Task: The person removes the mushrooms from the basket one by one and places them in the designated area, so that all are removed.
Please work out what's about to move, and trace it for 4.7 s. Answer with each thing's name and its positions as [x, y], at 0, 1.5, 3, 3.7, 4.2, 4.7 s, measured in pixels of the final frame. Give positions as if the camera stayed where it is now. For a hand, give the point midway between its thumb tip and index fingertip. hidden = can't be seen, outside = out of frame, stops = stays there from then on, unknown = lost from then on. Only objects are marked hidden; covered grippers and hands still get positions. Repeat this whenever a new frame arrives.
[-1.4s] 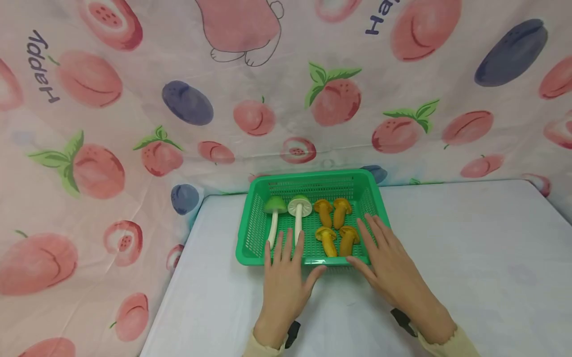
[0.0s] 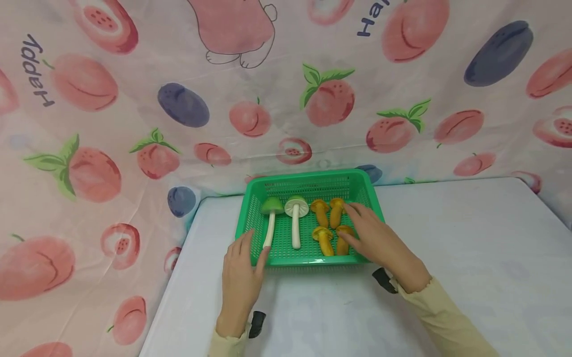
left hand: [263, 238] [240, 220] [246, 221] stops

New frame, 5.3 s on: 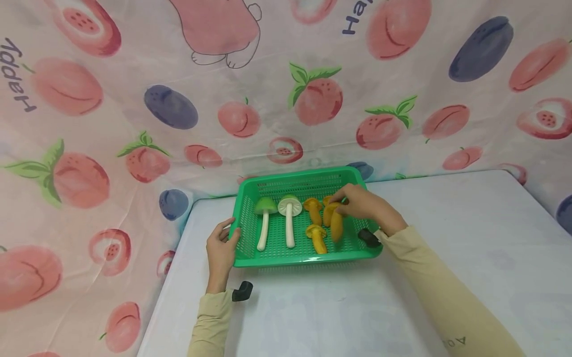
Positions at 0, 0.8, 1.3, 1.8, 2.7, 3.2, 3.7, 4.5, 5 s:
brownish-yellow toy mushroom: [336, 221] [348, 214] [360, 207] [374, 203] [384, 203] stops
right hand: [333, 207] [345, 198] [357, 193] [372, 187] [381, 189] stops

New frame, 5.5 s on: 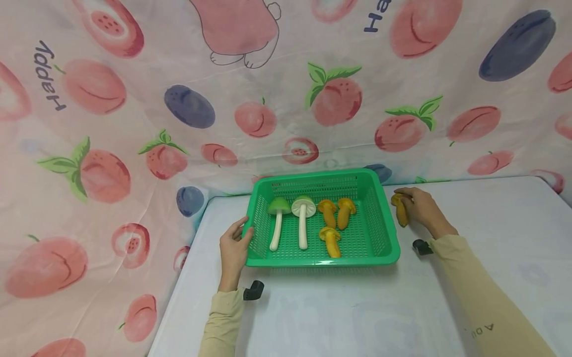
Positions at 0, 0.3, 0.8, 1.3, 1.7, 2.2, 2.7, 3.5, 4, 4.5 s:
right hand: [398, 195] [400, 193] [402, 192] [396, 193] [393, 190] [386, 184] [377, 181] [356, 186] [345, 191] [333, 200]

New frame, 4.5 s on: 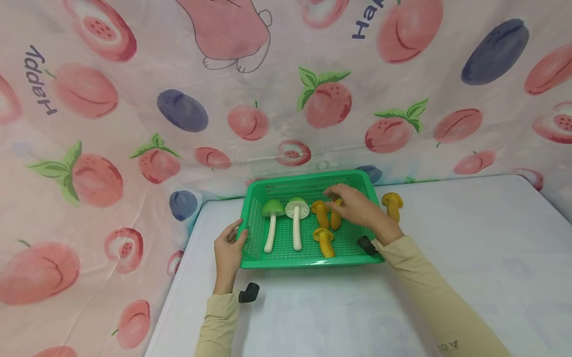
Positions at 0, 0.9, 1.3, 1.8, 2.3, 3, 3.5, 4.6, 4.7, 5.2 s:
bright yellow toy mushroom: [324, 242] [324, 242] [324, 242] [324, 242] [324, 242] [329, 244] [327, 242] [335, 227] [337, 225] [346, 217]
right hand: [325, 200] [319, 218] [319, 226] [319, 229] [320, 232] [323, 234] [320, 231] [329, 213] [331, 212] [342, 203]

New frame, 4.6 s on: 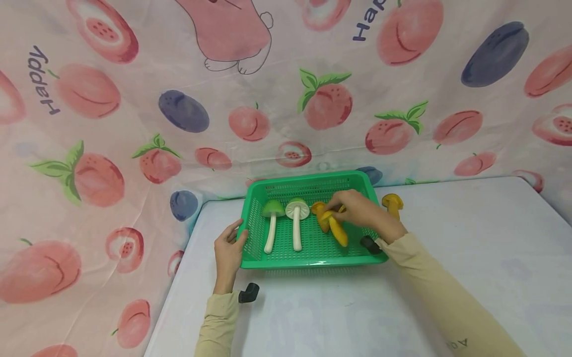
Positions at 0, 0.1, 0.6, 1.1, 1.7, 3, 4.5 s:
bright yellow toy mushroom: [335, 228] [337, 226] [346, 219] [360, 214] [377, 212] [411, 210] [415, 207]
right hand: [329, 214] [331, 213] [342, 204] [358, 198] [377, 198] [413, 196] [417, 196]

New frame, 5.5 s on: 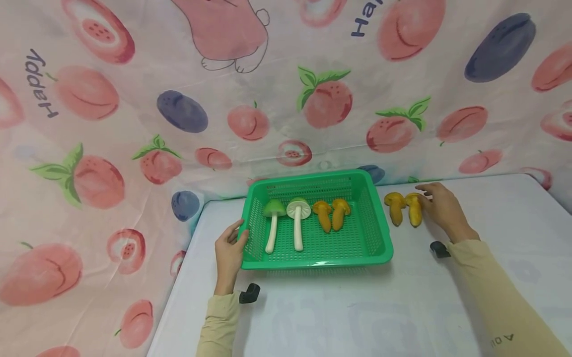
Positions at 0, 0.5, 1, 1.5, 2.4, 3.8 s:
right hand: [417, 193] [411, 193] [406, 193] [392, 188] [368, 184] [341, 194]

